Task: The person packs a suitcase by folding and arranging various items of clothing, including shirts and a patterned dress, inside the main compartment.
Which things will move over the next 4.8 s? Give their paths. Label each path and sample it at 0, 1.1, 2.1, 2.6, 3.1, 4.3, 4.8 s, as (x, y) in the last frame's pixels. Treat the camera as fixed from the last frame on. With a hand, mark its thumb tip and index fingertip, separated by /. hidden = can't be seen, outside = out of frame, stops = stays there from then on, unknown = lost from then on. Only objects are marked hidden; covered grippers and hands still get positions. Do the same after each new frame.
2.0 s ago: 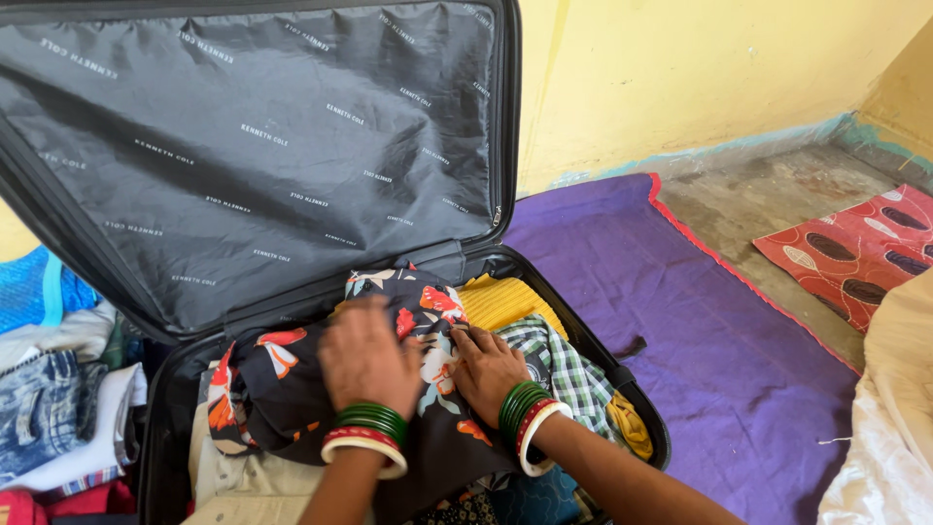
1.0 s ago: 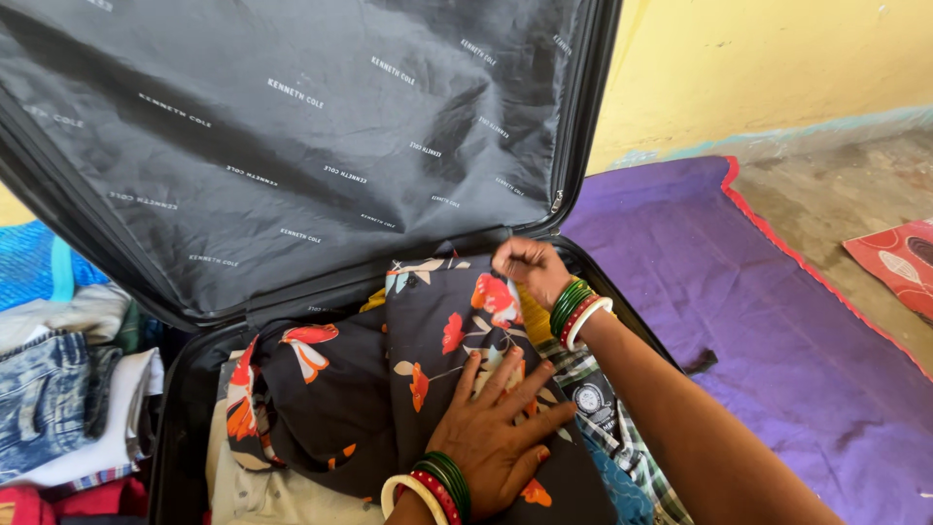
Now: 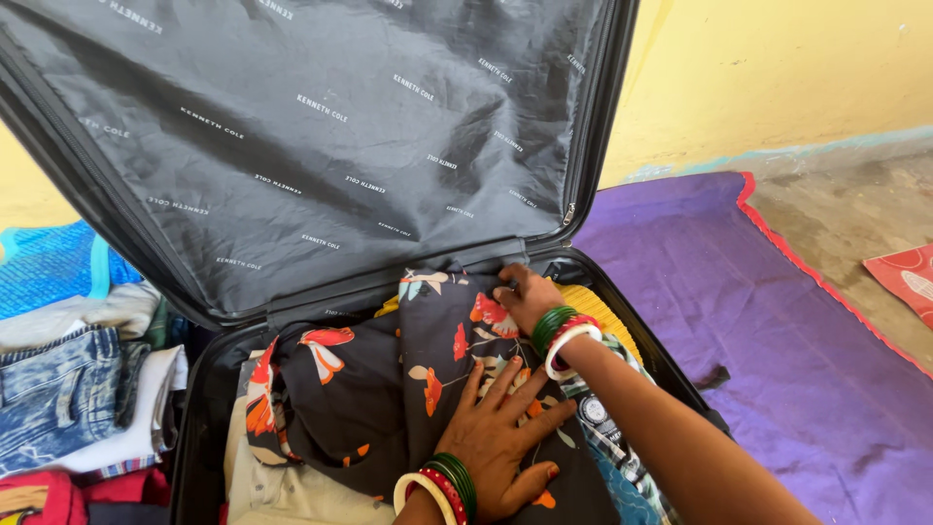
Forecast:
dark floral shirt: (420, 386) (433, 392) (431, 393) (491, 368) (568, 371) (476, 423) (475, 420)
left hand: (555, 471)/(570, 401) (456, 353)/(439, 296) (300, 386)/(250, 399) (315, 365)/(286, 359) (398, 372)/(397, 373) (413, 375)/(406, 378) (403, 366)/(410, 372)
right hand: (496, 293)/(505, 276) (478, 347)/(483, 302) (499, 361)/(533, 348) (564, 327)/(573, 290) (628, 338)/(640, 322) (520, 357)/(526, 372) (495, 347)/(483, 364)

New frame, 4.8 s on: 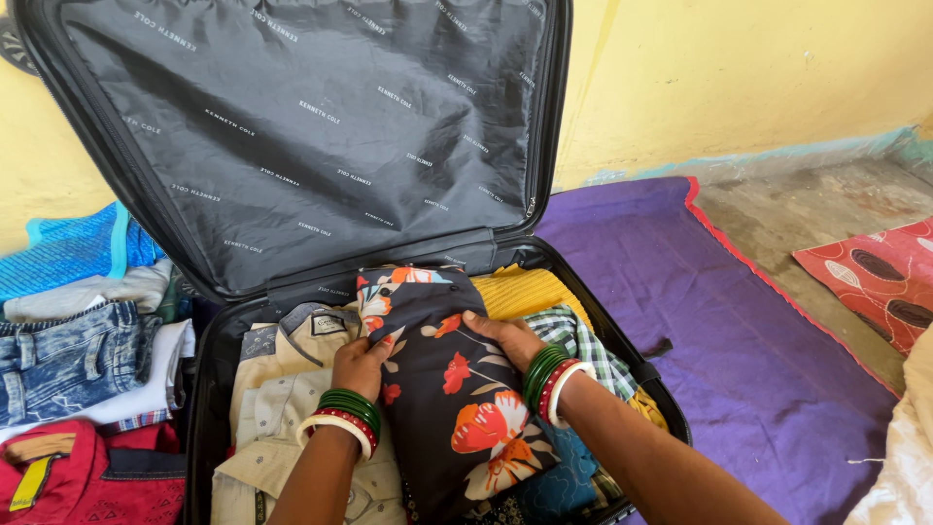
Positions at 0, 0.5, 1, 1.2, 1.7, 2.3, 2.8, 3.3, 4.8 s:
dark floral shirt: (452, 382) (481, 232) (478, 332) (481, 331) (486, 331) stops
left hand: (389, 340)/(395, 347) (406, 297)/(416, 297) (391, 326)/(390, 319) (403, 332)/(376, 318) (417, 324)/(399, 318) (385, 328)/(391, 328) (418, 305)/(407, 286) (463, 338)/(442, 294) (465, 345)/(448, 297)
right hand: (466, 312)/(458, 332) (511, 259)/(515, 216) (492, 393)/(466, 349) (511, 325)/(499, 316) (520, 297)/(527, 296) (519, 305)/(523, 302) (459, 311)/(471, 272) (483, 318)/(481, 282) (493, 314)/(502, 275)

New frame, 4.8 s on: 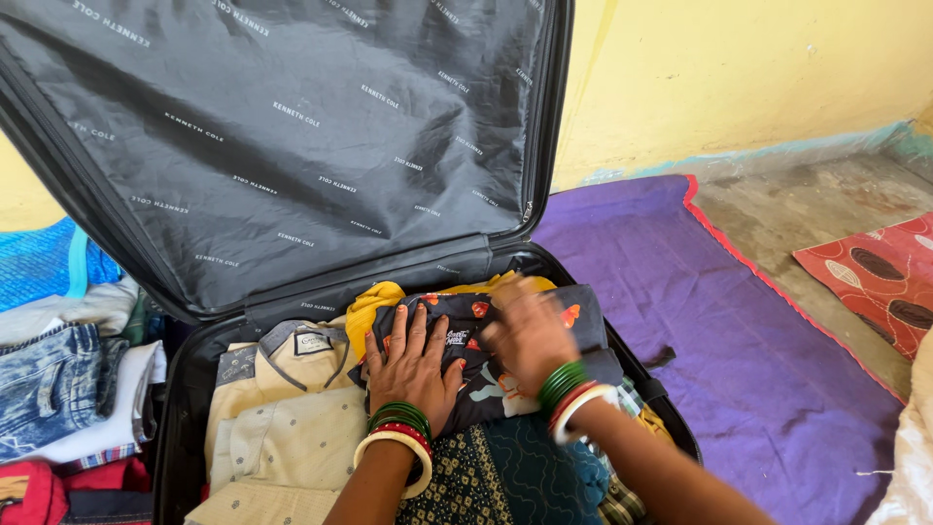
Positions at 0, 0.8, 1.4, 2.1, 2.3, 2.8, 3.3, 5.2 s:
dark floral shirt: (481, 353) (478, 358) (487, 355) (479, 338) (501, 346) (497, 326) (235, 356) outside
left hand: (458, 364)/(440, 313) (377, 361)/(364, 347) (387, 355)/(376, 338) (403, 340)/(404, 310) (439, 336)/(433, 299) (424, 284)/(412, 253) (143, 316)/(143, 284) outside
right hand: (488, 330)/(496, 287) (492, 344)/(512, 304) (508, 357)/(514, 309) (511, 333)/(510, 265) (527, 349)/(531, 294) (564, 356)/(553, 321) (392, 360)/(375, 335) (328, 368)/(327, 350)

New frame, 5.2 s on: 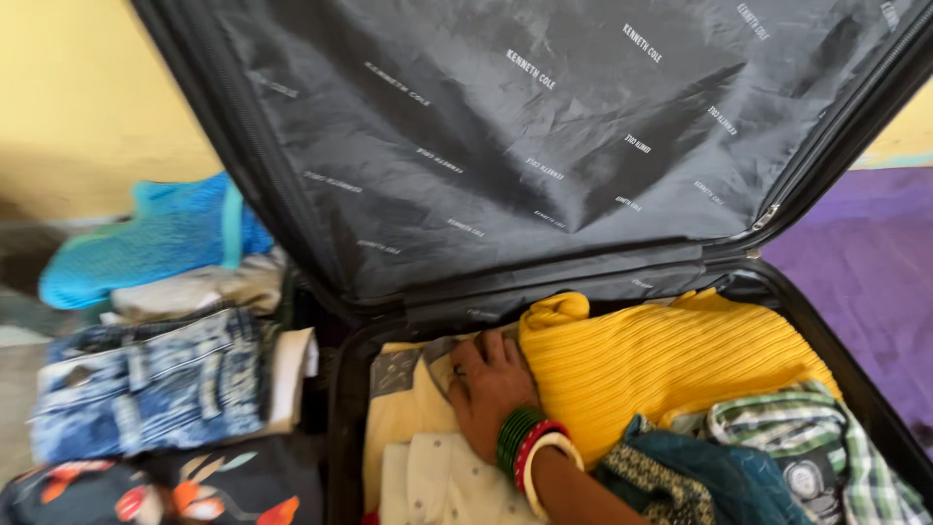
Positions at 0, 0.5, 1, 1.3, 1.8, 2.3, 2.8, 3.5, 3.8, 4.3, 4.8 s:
off-white dotted collared shirt: (445, 489) (445, 489) (445, 489) (445, 489) (445, 489) (431, 493) (439, 488) (561, 307) (564, 280) (585, 360) (586, 362)
right hand: (457, 384)/(457, 361) (443, 361)/(441, 343) (453, 358)/(447, 337) (479, 425)/(469, 405) (524, 456)/(520, 406) outside/(471, 405) (489, 439)/(499, 412) (603, 293)/(592, 213) (650, 229)/(633, 184) (642, 320)/(655, 286) (535, 445)/(586, 305)

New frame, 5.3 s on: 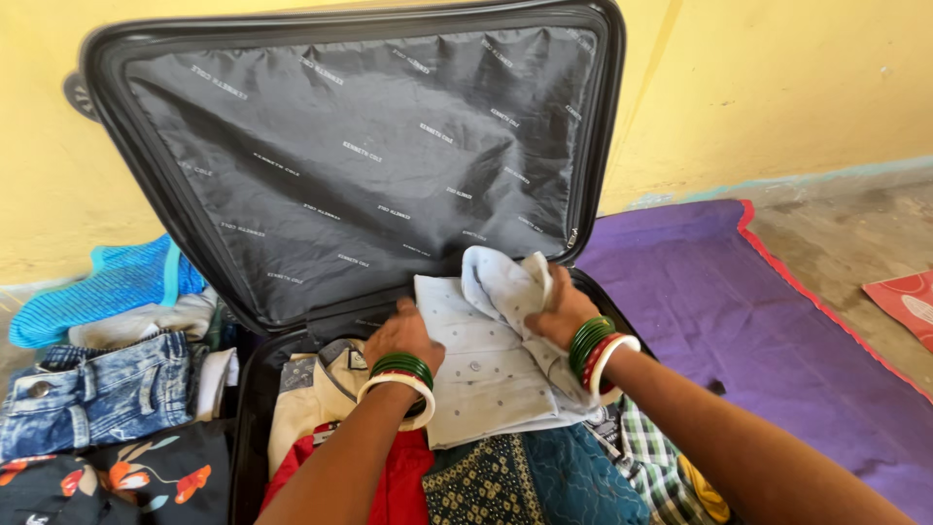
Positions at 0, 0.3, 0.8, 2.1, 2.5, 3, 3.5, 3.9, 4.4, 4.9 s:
off-white dotted collared shirt: (496, 353) (507, 354) (526, 346) (531, 339) (478, 349) (482, 372) (485, 362) (496, 366) (497, 356) (498, 353)
left hand: (434, 346)/(406, 320) (482, 365)/(481, 347) (508, 329)/(505, 317) (443, 295)/(442, 304) (305, 353)/(299, 361) (376, 386)/(373, 330) (461, 403)/(452, 335) (465, 397)/(465, 339) (497, 409)/(514, 364) (500, 415)/(521, 370)
right hand: (528, 322)/(557, 259) (538, 321)/(559, 279) (590, 317)/(604, 280) (625, 304)/(632, 276) (630, 304)/(635, 278) (593, 309)/(609, 249) (490, 393)/(486, 343) (547, 368)/(549, 327) (558, 399)/(545, 357) (568, 429)/(543, 383)

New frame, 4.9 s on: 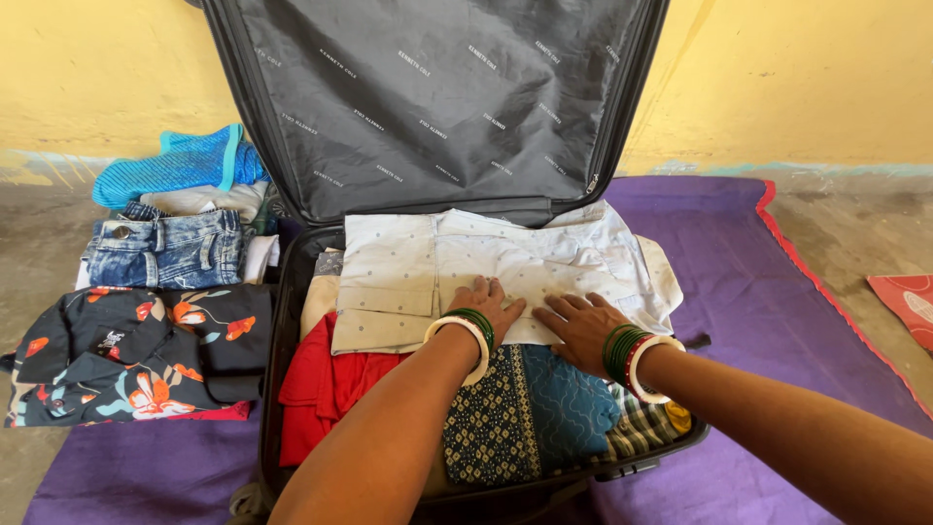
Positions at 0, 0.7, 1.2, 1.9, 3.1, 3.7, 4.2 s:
left hand: (497, 331)/(521, 298) (490, 306)/(521, 264) (493, 318)/(493, 280) (492, 320)/(492, 281) (478, 328)/(484, 300) (382, 279)/(368, 255) (382, 298)/(350, 264)
right hand: (554, 350)/(539, 310) (591, 291)/(588, 254) (523, 323)/(526, 284) (480, 309)/(482, 270) (497, 326)/(503, 292) (542, 299)/(556, 260) (563, 305)/(573, 278)

